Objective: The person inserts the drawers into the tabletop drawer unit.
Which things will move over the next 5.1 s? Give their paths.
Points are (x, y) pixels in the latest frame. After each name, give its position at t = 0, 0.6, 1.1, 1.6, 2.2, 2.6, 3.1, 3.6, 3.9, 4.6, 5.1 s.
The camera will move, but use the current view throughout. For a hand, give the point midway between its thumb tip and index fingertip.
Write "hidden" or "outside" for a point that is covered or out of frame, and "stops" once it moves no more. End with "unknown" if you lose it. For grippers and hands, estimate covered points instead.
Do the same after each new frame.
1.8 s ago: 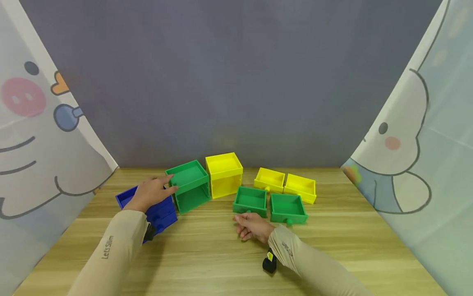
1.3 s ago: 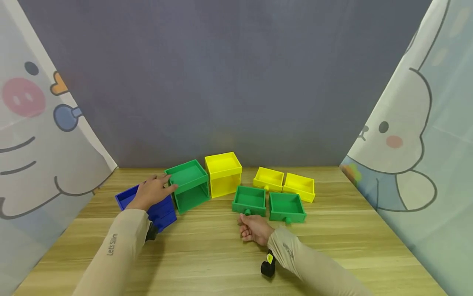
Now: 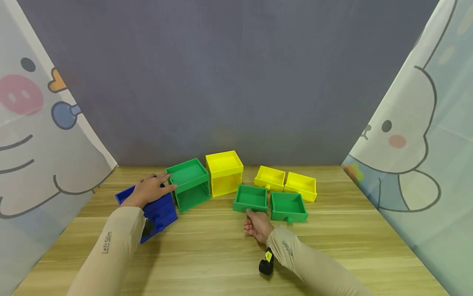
green plastic drawer: (251, 198) (248, 201) (239, 205) (228, 206) (209, 209) (200, 212) (198, 208) (200, 209) (199, 208) (198, 207) (196, 203)
right hand: (245, 218) (243, 220) (237, 223) (228, 225) (209, 229) (201, 231) (198, 228) (199, 227) (198, 226) (197, 222) (196, 220)

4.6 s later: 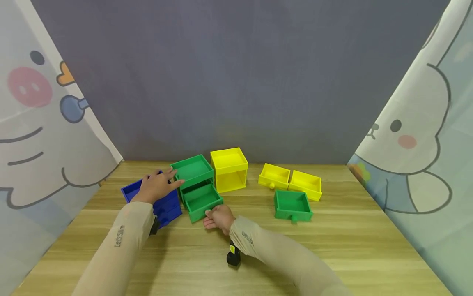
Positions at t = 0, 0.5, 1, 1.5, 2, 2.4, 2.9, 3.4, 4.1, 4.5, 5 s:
right hand: (201, 219) (200, 216) (197, 211) (198, 211) (196, 207) (196, 206) (196, 204) (205, 218) (243, 224) (256, 229) (277, 231)

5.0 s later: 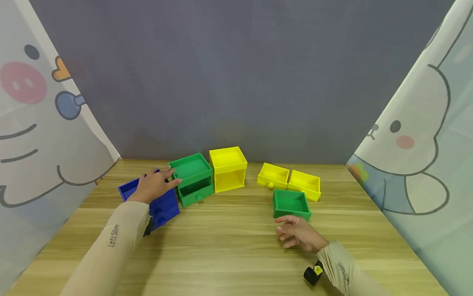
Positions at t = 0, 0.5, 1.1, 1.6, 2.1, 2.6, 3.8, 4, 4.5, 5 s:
green plastic drawer: (291, 205) (291, 205) (291, 205) (291, 205) (291, 206) (291, 207) (262, 213) (255, 212) (239, 208) (222, 206)
right hand: (276, 231) (298, 231) (296, 225) (295, 225) (294, 224) (294, 226) (268, 234) (261, 233) (245, 230) (228, 227)

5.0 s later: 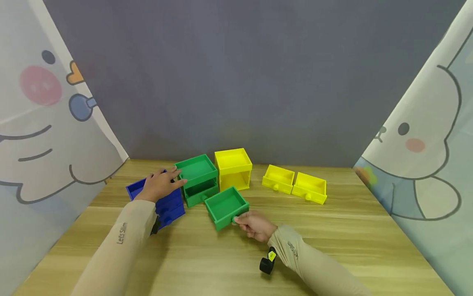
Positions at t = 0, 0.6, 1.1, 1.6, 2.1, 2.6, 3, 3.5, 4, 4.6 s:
green plastic drawer: (226, 207) (212, 204) (209, 200) (206, 197) (209, 196) (207, 195) (206, 195) stops
right hand: (232, 228) (216, 224) (213, 219) (209, 215) (211, 214) (210, 213) (208, 212) (206, 212) (206, 208) (204, 207)

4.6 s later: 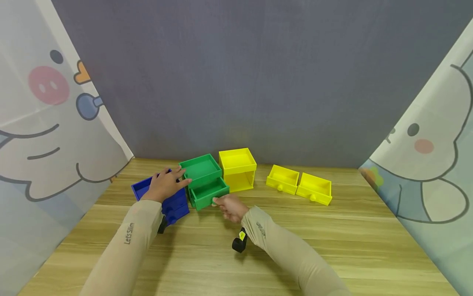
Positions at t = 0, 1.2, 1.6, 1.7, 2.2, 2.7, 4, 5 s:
green plastic drawer: (208, 192) (206, 192) (206, 191) (206, 191) (207, 191) (207, 190) (205, 188) (217, 187)
left hand: (184, 177) (185, 177) (184, 177) (184, 177) (184, 176) (185, 177) (185, 176) (224, 172)
right hand: (209, 206) (206, 202) (205, 200) (205, 200) (206, 197) (205, 196) (208, 193) (274, 196)

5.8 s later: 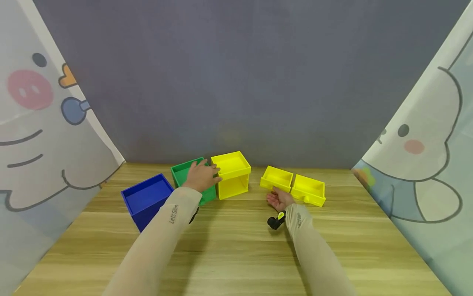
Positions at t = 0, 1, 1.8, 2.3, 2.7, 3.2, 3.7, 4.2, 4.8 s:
yellow plastic drawer: (276, 179) (270, 189) (264, 193) (253, 197) (246, 198) (242, 197) stops
right hand: (273, 191) (269, 200) (264, 208) (258, 214) (251, 215) (246, 213) stops

